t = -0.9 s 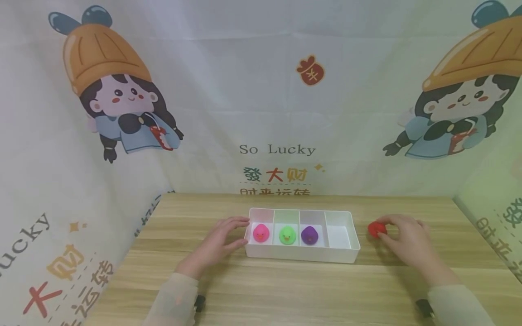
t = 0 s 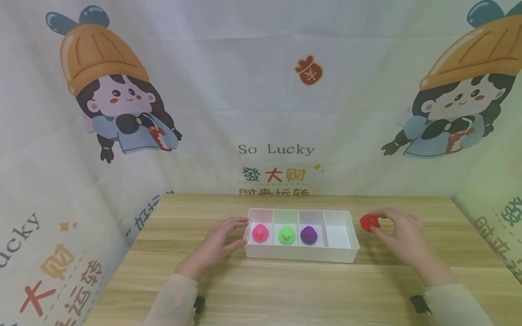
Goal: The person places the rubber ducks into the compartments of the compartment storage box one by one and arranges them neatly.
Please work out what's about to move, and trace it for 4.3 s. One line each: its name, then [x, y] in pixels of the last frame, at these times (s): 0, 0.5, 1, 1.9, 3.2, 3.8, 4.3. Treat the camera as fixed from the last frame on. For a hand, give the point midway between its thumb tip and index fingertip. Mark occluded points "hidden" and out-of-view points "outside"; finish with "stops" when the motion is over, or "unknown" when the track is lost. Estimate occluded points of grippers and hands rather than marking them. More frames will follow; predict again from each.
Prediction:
red rubber duck: [369, 223] [362, 221] [354, 222] [344, 225] [337, 233] stops
right hand: [356, 218] [350, 217] [343, 218] [332, 221] [326, 228] stops

